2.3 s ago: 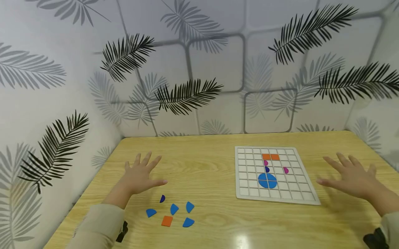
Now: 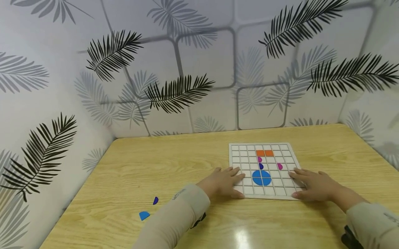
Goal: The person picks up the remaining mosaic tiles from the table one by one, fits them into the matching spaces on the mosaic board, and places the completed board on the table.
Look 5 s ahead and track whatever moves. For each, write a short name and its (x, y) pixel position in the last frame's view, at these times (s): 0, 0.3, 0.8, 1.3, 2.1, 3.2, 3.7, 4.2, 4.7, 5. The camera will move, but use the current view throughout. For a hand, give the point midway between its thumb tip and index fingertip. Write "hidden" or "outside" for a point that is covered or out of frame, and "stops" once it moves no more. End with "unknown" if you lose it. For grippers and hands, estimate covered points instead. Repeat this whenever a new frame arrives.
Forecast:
white grid mosaic board: (266, 169) (261, 170) (253, 171) (244, 172) (234, 174) stops

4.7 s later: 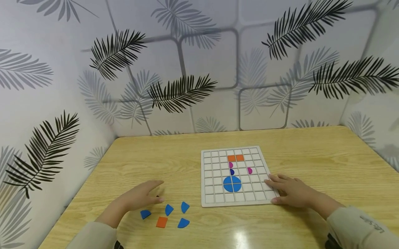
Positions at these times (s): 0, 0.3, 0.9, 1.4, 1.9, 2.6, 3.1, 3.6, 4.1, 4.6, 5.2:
blue quarter-circle tile: (145, 214) (145, 214) (145, 214) (146, 212) (146, 212) (145, 212) (147, 210) (159, 199) (176, 193) (191, 188) (207, 184)
left hand: (168, 184) (163, 190) (159, 198) (156, 205) (153, 207) (151, 205) (151, 201) (162, 191) (179, 185) (192, 182) (208, 177)

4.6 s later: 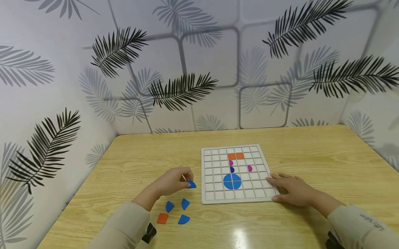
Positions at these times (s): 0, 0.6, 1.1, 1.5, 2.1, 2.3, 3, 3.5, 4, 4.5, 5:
blue quarter-circle tile: (191, 185) (208, 181) (223, 179) (232, 179) (245, 179) (250, 178) (257, 182) stops
left hand: (193, 179) (209, 175) (222, 174) (232, 174) (243, 172) (249, 171) (256, 175) stops

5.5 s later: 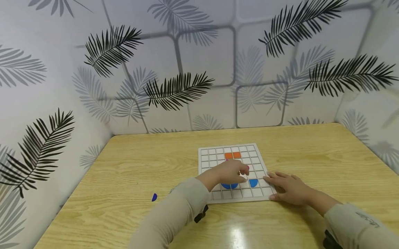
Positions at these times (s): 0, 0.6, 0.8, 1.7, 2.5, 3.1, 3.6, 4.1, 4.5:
blue quarter-circle tile: (166, 207) (166, 207) (166, 207) (166, 207) (166, 207) (166, 205) (166, 204) (166, 202) (173, 195)
left hand: (244, 174) (228, 171) (221, 169) (189, 178) (173, 195) (169, 199) (171, 197) (171, 192) (178, 187)

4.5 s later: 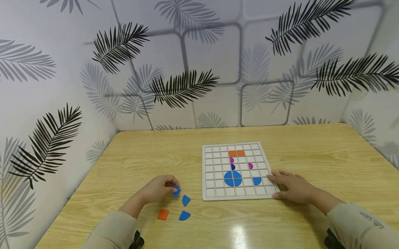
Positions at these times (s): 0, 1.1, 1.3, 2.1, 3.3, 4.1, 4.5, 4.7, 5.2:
blue quarter-circle tile: (176, 191) (206, 178) (214, 178) (237, 176) (250, 181) stops
left hand: (182, 183) (209, 172) (216, 171) (236, 171) (249, 174) stops

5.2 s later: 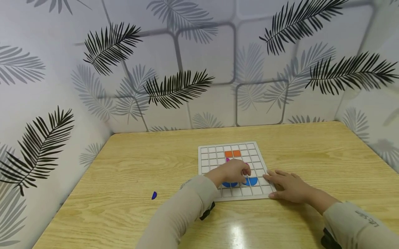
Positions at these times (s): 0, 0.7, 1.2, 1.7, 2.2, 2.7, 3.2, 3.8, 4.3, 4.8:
left hand: (245, 175) (238, 173) (228, 177) (209, 180) (190, 183) (185, 190) (184, 194) (185, 196) (186, 193) (188, 188)

